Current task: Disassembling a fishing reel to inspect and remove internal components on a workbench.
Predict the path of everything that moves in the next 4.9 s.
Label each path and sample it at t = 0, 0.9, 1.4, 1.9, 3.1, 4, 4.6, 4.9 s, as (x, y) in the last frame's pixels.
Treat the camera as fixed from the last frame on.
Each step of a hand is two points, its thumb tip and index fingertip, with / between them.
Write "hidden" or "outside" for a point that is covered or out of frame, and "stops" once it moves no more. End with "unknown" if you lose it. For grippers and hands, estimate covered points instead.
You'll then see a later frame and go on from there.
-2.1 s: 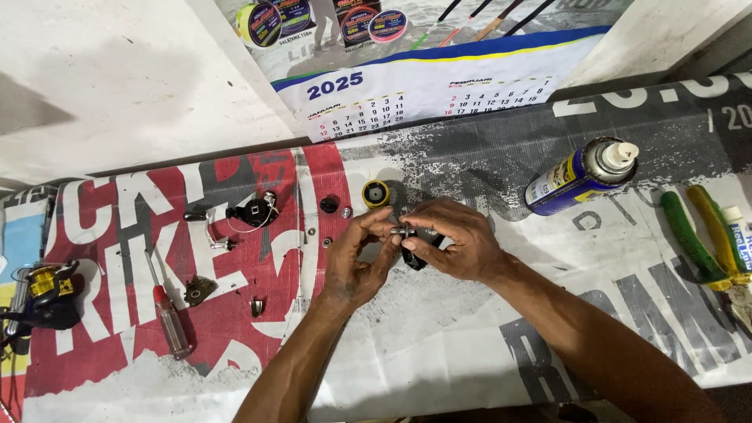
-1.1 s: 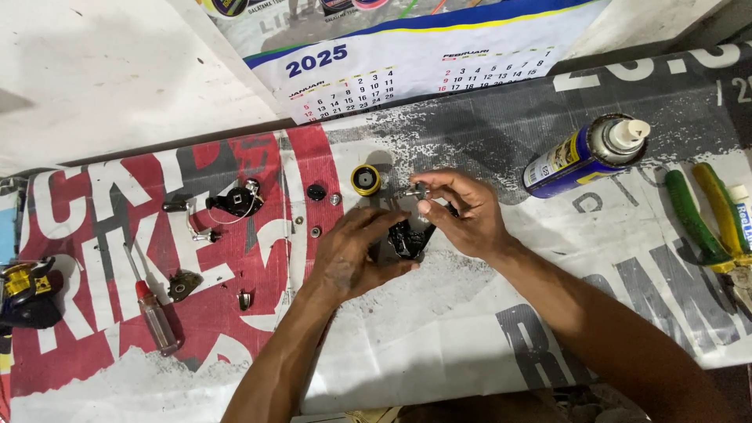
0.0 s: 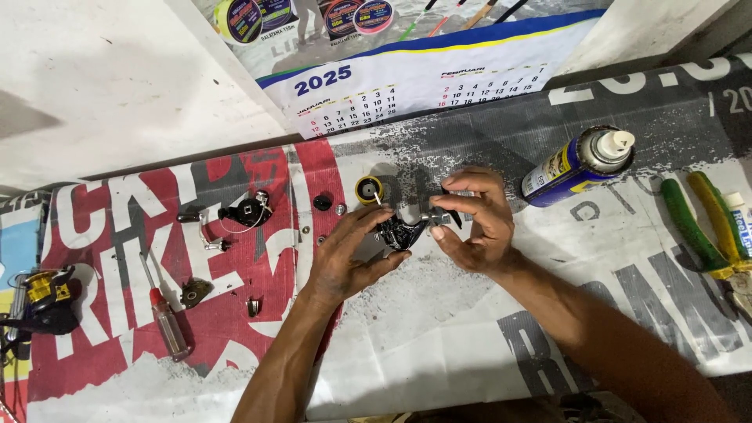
black fishing reel body: (401, 233) (406, 242) stops
small metal drive gear with shaft: (432, 219) (415, 222) (402, 237) (402, 235) (401, 237) (399, 233) stops
left hand: (405, 249)/(390, 212) (414, 268)/(404, 223) (386, 242)/(399, 235) (398, 240)/(397, 225) (405, 267)/(389, 233) (394, 238)/(389, 225) stops
right hand: (433, 227)/(433, 201) (423, 231)/(414, 209) (405, 247)/(399, 230) (405, 241)/(402, 222) (405, 241)/(396, 223) stops

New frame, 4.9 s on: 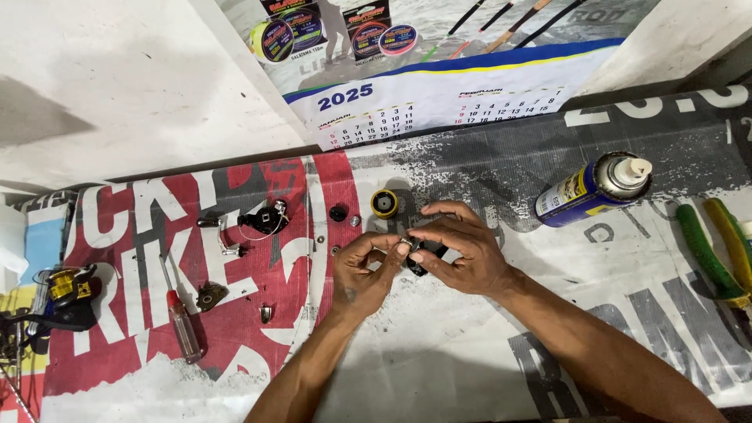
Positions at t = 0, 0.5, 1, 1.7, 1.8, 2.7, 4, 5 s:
small metal drive gear with shaft: (412, 244) (412, 243) (414, 242) (412, 245) (413, 246) (413, 246) (415, 244) (449, 212)
left hand: (408, 247)/(402, 239) (406, 245)/(405, 240) (407, 246)/(405, 241) (407, 250)/(404, 238) (405, 249)/(406, 240) (409, 257)/(409, 241) (412, 258)/(398, 233) (432, 282)/(421, 236)
right hand: (415, 250)/(411, 233) (415, 249)/(411, 230) (419, 245)/(411, 232) (415, 252)/(410, 233) (415, 252)/(410, 233) (418, 250)/(409, 237) (415, 254)/(416, 232) (445, 220)/(447, 202)

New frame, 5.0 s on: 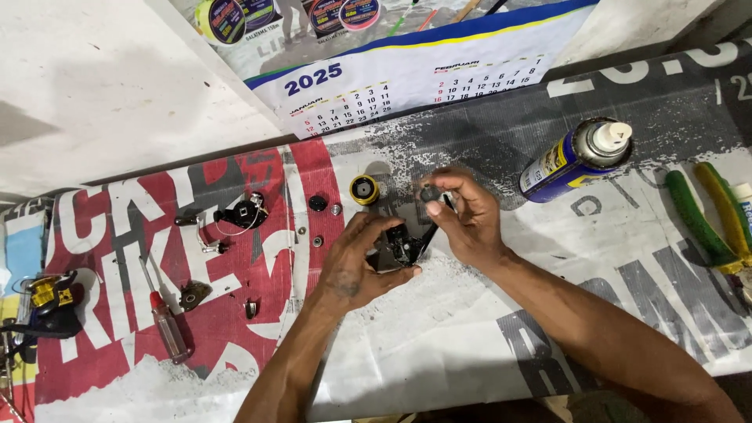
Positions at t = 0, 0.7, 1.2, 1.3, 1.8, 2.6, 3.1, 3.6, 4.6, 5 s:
black fishing reel body: (403, 247) (363, 225) (355, 216) (358, 218) (371, 225) (372, 225) (377, 226) (383, 228) (371, 220) (371, 226)
small metal drive gear with shaft: (430, 194) (425, 193) (404, 222) stops
left hand: (416, 267)/(402, 221) (382, 241)/(349, 209) (374, 230)/(332, 201) (376, 230)/(336, 201) (385, 236)/(361, 206) (387, 236)/(364, 205) (386, 235)/(370, 204) (388, 242)/(384, 209) (384, 236)/(358, 198) (383, 243)/(353, 207)
right hand: (426, 202)/(427, 183) (419, 197)/(423, 180) (404, 235)/(399, 212) (403, 242)/(399, 218) (397, 250)/(378, 228) (396, 249)/(378, 223) (400, 232)/(385, 222) (393, 230)/(390, 225) (454, 178)/(453, 176) (442, 175)/(443, 166)

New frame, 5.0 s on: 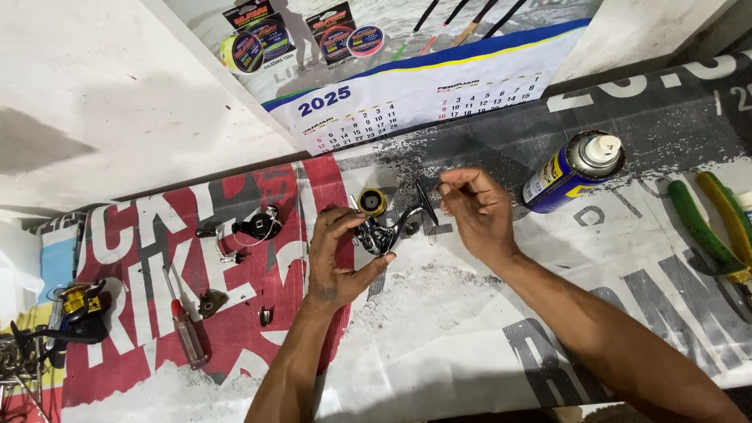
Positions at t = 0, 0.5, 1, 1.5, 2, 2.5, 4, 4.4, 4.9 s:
black fishing reel body: (377, 236) (369, 230) (361, 224) (360, 221) (362, 223) (358, 221) (405, 256) (407, 255) (408, 249)
small metal drive gear with shaft: (410, 227) (410, 227) (410, 227) (410, 227) (410, 227) hidden (401, 240) stops
left hand: (389, 253)/(361, 219) (383, 247)/(350, 212) (376, 238)/(342, 206) (375, 236)/(341, 201) (375, 236)/(343, 203) (373, 234)/(340, 202) (410, 260)/(400, 249) (403, 253)/(401, 247) (405, 265)/(404, 255)
right hand: (445, 188)/(447, 179) (426, 227)/(427, 221) (426, 211)/(420, 206) (416, 216)/(405, 209) (411, 224)/(398, 215) (408, 239)/(391, 241) (412, 246)/(406, 242) (409, 248)/(404, 245) (412, 244)/(406, 235)

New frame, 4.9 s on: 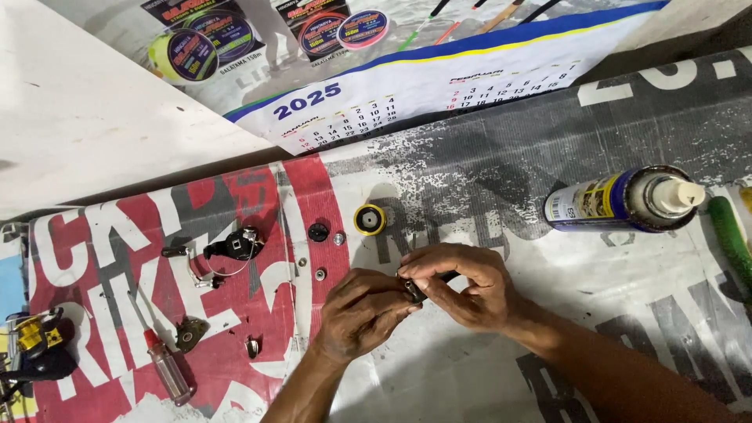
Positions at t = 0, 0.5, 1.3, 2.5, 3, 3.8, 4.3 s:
black fishing reel body: (415, 290) (417, 295) (407, 267) (414, 276) (414, 280) (412, 276) (412, 269)
small metal drive gear with shaft: (408, 283) (410, 284) (426, 299) (412, 268) (408, 256) (405, 255) (422, 230)
left hand: (412, 310)/(411, 299) (419, 313)/(410, 299) (420, 306)/(415, 295) (407, 274)/(403, 267) (393, 299)/(400, 260) (395, 262)/(400, 261) (424, 297)/(406, 240)
right hand: (420, 281)/(413, 273) (422, 284)/(412, 279) (437, 288)/(418, 284) (425, 265)/(412, 260) (421, 265)/(413, 240) (414, 262)/(407, 245) (433, 242)/(428, 221)

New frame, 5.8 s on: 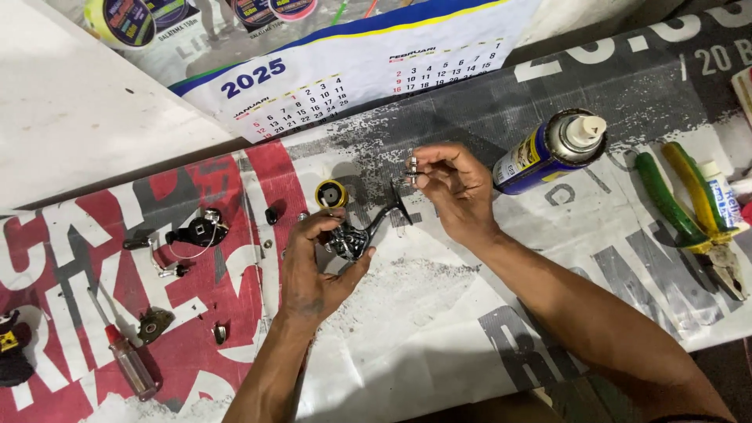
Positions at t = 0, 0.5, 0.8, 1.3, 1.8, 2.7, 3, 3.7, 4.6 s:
black fishing reel body: (350, 241) (327, 229) (328, 228) (327, 226) (326, 226) (325, 226) (322, 224) (320, 224) (331, 233)
small metal drive gear with shaft: (414, 173) (399, 184) (400, 185) (399, 187) (395, 189) (376, 254) (373, 253) (370, 252) (363, 256)
left hand: (366, 246)/(336, 222) (352, 236)/(305, 219) (353, 237)/(306, 219) (354, 236)/(304, 216) (352, 234)/(302, 213) (351, 235)/(303, 212) (349, 234)/(302, 210) (347, 234)/(296, 209) (358, 243)/(313, 217)
right hand: (422, 172)/(422, 151) (405, 190)/(405, 170) (405, 192)/(406, 174) (406, 189)/(405, 177) (405, 186)/(400, 177) (377, 257)/(370, 248) (376, 260)/(365, 248) (377, 255)/(368, 249) (364, 263)/(344, 246)

